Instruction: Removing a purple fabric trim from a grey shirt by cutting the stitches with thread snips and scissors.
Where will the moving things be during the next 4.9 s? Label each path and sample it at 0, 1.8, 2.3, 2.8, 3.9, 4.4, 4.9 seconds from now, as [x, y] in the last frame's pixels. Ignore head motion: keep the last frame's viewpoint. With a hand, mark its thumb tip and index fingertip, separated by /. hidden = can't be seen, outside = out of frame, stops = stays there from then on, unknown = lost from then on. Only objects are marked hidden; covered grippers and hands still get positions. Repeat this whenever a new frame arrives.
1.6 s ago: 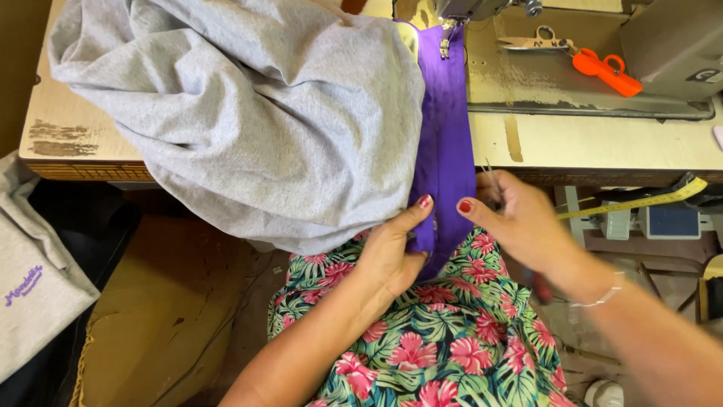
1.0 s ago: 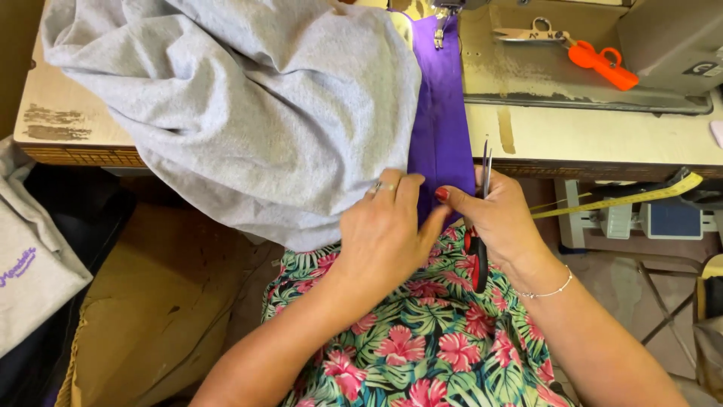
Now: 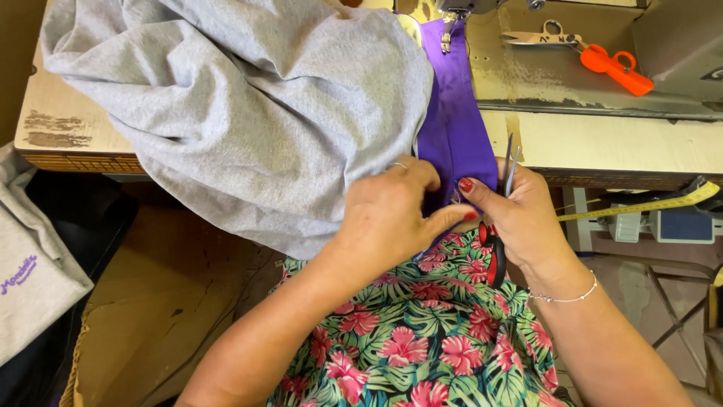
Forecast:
grey shirt with purple trim: [277, 121] [269, 121] [269, 121] [269, 121] [257, 114] [265, 118] [268, 111]
black and red scissors: [498, 220] [523, 193] hidden hidden [614, 127] stops
orange thread snips: [615, 69] [615, 69] [615, 69] [615, 69] [537, 187] [491, 240] [496, 235]
right hand: [457, 183]/[463, 181] [523, 204]/[512, 207] [456, 265]/[441, 273] [566, 117]/[569, 114] [510, 198]/[520, 176] [452, 243]/[455, 227] [456, 249]/[477, 214]

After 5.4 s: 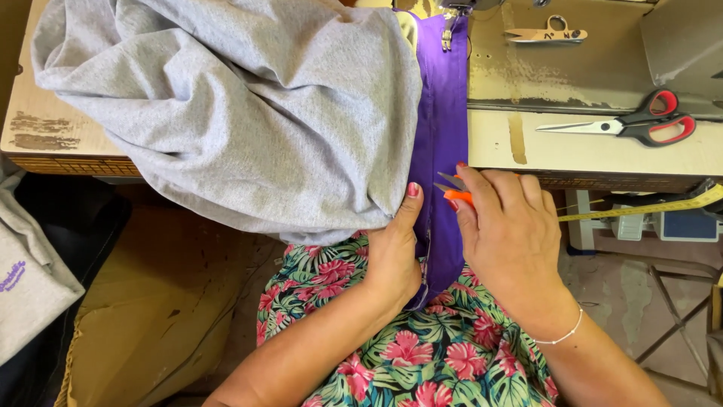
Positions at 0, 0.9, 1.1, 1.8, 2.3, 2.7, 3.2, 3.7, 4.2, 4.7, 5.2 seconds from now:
orange thread snips: [465, 193] [464, 190] [460, 193] [461, 188] [489, 176] [465, 173] [455, 175] [453, 176] [452, 176] [445, 176] [454, 165]
left hand: [425, 170]/[393, 171] [433, 175]/[431, 168] [427, 175]/[424, 167] [440, 189]/[420, 171] [416, 184]/[408, 174] [419, 187]/[421, 181] [416, 183]/[418, 174] [418, 186]/[417, 177] [418, 184]/[420, 173] [419, 187]/[420, 173] [409, 173]/[419, 167]
right hand: [458, 196]/[460, 166] [455, 194]/[461, 164] [452, 199]/[459, 168] [449, 198]/[457, 163] [467, 185]/[484, 155] [446, 181]/[461, 154] [439, 180]/[448, 152] [440, 180]/[446, 158] [434, 182]/[444, 154] [429, 181]/[439, 159] [436, 170]/[446, 145]

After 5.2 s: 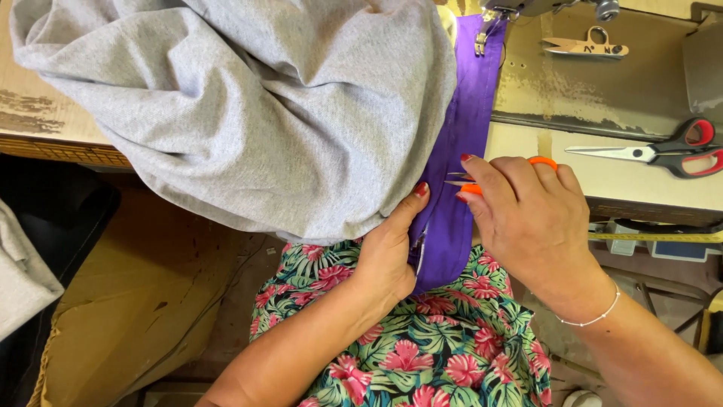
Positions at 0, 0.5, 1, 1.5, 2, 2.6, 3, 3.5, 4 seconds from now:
orange thread snips: [479, 185] [477, 187] [470, 187] [486, 181] [487, 184] [484, 178] [479, 178] [475, 178] [487, 169]
left hand: [427, 187]/[436, 179] [429, 189]/[436, 179] [432, 194]/[439, 185] [431, 195]/[442, 192] [432, 196]/[441, 193] [430, 198]/[439, 195] [430, 198]/[441, 193] [434, 202]/[443, 197] [434, 208]/[442, 206]
right hand: [458, 188]/[471, 161] [456, 190]/[469, 165] [449, 191]/[464, 166] [464, 185]/[478, 160] [466, 187]/[480, 161] [463, 180]/[477, 155] [458, 181]/[474, 157] [456, 180]/[469, 163] [467, 171]/[479, 147]

